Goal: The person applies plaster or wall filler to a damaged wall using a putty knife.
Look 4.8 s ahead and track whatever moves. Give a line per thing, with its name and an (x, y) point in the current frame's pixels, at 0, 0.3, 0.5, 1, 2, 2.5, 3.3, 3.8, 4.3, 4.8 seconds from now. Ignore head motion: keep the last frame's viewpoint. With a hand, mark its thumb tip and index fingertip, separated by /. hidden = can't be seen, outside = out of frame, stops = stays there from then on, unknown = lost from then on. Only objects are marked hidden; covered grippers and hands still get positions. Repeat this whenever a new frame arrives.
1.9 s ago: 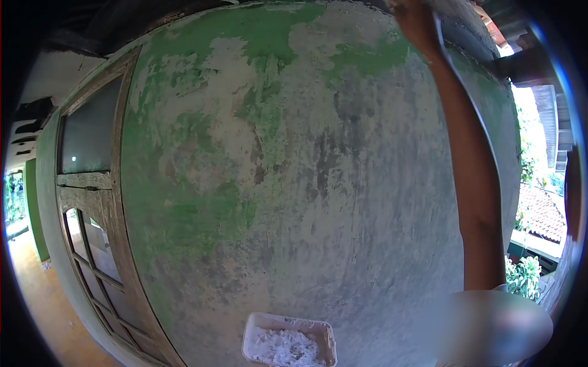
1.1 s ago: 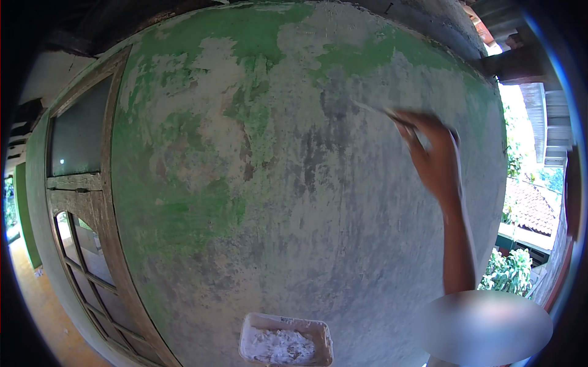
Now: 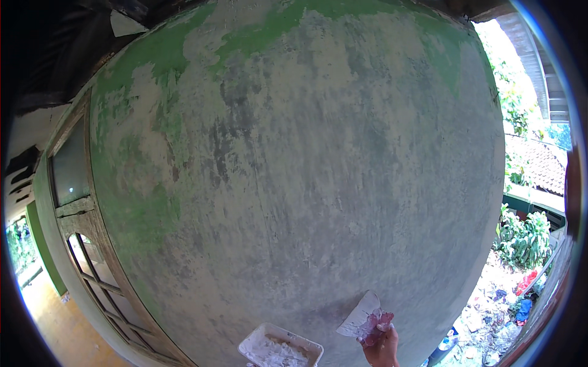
white plastic tub of filler: (280, 350) (283, 355) (280, 359) outside outside outside outside hidden hidden outside
putty knife with red handle: (365, 319) (362, 334) (356, 338) (331, 363) outside outside outside outside hidden hidden
left hand: (252, 362)/(272, 340) outside/(271, 344) outside/(269, 346) outside outside outside outside unknown
right hand: (382, 320)/(377, 316) (372, 332)/(374, 330) (362, 338)/(358, 332) (336, 363)/(334, 358) outside outside outside outside unknown

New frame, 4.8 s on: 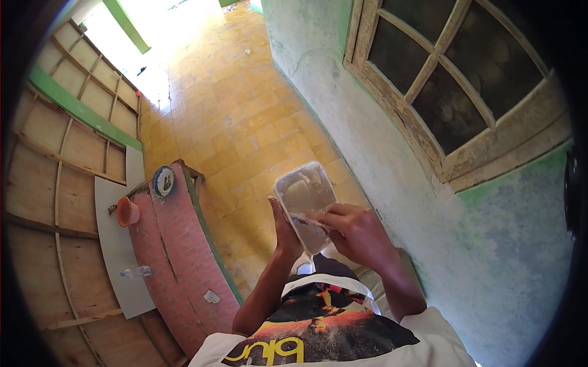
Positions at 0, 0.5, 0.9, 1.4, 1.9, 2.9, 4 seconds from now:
white plastic tub of filler: (307, 205) (311, 156) (295, 125) (260, 82) (251, 64) (254, 39) (217, 36)
putty knife with red handle: (311, 219) (321, 148) (300, 104) (261, 58) (253, 39) (252, 19) (209, 22)
left hand: (267, 199)/(301, 185) (275, 158)/(302, 143) (263, 125)/(286, 113) (234, 81)/(258, 76) (230, 63)/(250, 57) (247, 34)/(262, 33) (205, 39)/(217, 34)
right hand: (327, 229)/(310, 214) (329, 156)/(318, 143) (309, 114)/(301, 105) (261, 65)/(260, 58) (252, 43)/(253, 38) (250, 23)/(253, 16) (208, 25)/(209, 23)

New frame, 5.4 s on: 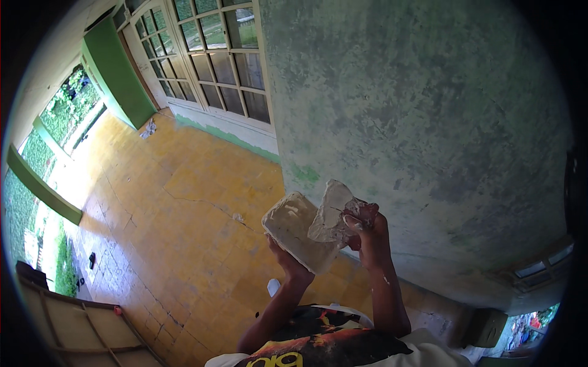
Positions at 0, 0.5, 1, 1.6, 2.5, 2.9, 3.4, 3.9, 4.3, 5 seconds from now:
white plastic tub of filler: (298, 231) (275, 202) (284, 187) (288, 177) (294, 166) (296, 167) (305, 174) stops
putty knife with red handle: (339, 216) (287, 197) (348, 166) (357, 125) (398, 142) (358, 129) (375, 106) (358, 129) (364, 105) (378, 108)
left hand: (268, 233)/(287, 212) (247, 193)/(273, 184) (255, 174)/(281, 166) unknown
right hand: (347, 217)/(345, 206) (288, 198)/(290, 192) (348, 174)/(358, 167) (346, 144)/(343, 127) (391, 147)/(400, 139) (351, 148)/(353, 122) (378, 122)/(377, 98) (354, 144)/(353, 121) (365, 113)/(374, 109) (367, 129)/(368, 102)

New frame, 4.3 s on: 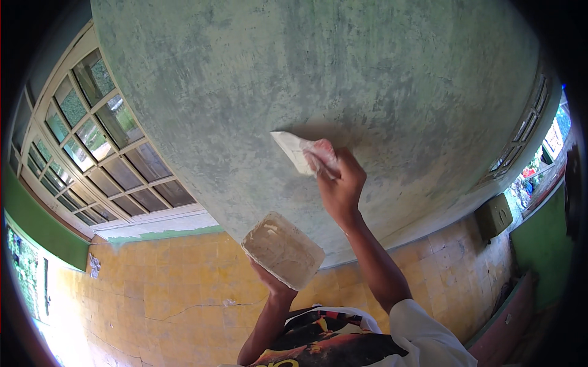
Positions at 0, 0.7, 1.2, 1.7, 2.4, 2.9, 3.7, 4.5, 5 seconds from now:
white plastic tub of filler: (282, 250) (280, 253) (281, 255) (280, 255) (280, 258) (280, 261) (283, 260) (278, 262) (278, 265)
putty knife with red handle: (306, 154) (319, 147) (302, 170) (362, 156) (315, 172) (293, 195) (306, 188) (293, 160) (343, 159)
left hand: (248, 253)/(268, 231) (245, 256)/(265, 233) (248, 261)/(268, 236) (245, 260)/(264, 237) (247, 263)/(266, 239) (245, 267)/(265, 241) (249, 266)/(267, 243) (244, 272)/(263, 245) (242, 275)/(264, 246)
right hand: (311, 162)/(319, 153) (318, 175)/(308, 148) (305, 180)/(312, 168) (360, 170)/(364, 157) (322, 198)/(303, 176) (297, 216)/(284, 202) (304, 203)/(291, 190) (288, 184)/(273, 162) (335, 186)/(332, 162)

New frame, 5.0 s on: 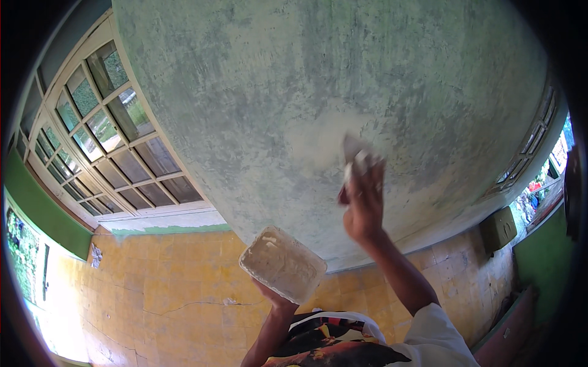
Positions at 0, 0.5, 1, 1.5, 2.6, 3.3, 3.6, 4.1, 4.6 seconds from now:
white plastic tub of filler: (283, 265) (280, 265) (284, 265) (280, 270) (260, 293) (270, 285) (300, 273) (339, 271) (344, 285)
putty knife with red handle: (355, 162) (319, 191) (331, 192) (315, 154) (349, 163) (332, 251) (366, 281) (390, 266) (402, 205)
left hand: (246, 273)/(270, 246) (246, 274)/(266, 247) (250, 277)/(269, 248) (247, 281)/(267, 251) (225, 299)/(247, 272) (237, 296)/(258, 265) (266, 279)/(287, 255) (311, 272)/(333, 251) (314, 295)/(331, 268)
right hand: (345, 189)/(344, 165) (310, 207)/(305, 190) (329, 219)/(324, 195) (307, 177)/(298, 154) (342, 182)/(339, 158) (333, 256)/(334, 249) (367, 276)/(370, 276) (394, 266)/(394, 267) (408, 218)/(408, 202)

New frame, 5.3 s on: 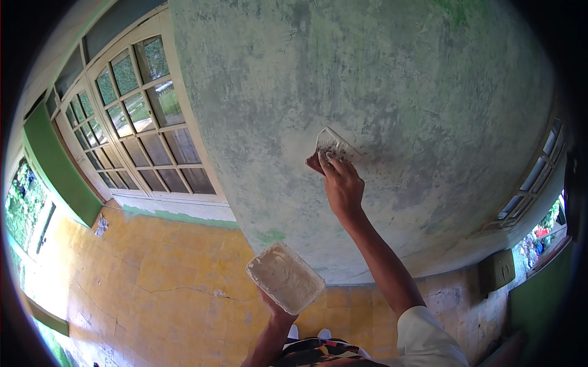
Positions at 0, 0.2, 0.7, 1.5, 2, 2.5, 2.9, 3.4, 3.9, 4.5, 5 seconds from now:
white plastic tub of filler: (286, 278) (281, 276) (268, 271) (269, 266) (266, 267) (262, 270) (258, 272) (263, 270) (269, 267) (285, 259) (287, 248)
putty knife with red handle: (328, 150) (318, 159) (309, 180) (327, 134) (312, 147) (297, 152) (293, 181) (331, 137) (321, 208) (308, 251) (313, 245)
right hand: (328, 172)/(322, 155) (319, 180)/(311, 164) (317, 200)/(307, 185) (322, 164)/(316, 139) (306, 174)/(298, 152) (290, 175)/(281, 158) (287, 202)/(278, 188) (333, 160)/(321, 146) (324, 225)/(314, 215) (314, 256)/(322, 245) (322, 250)/(317, 243)

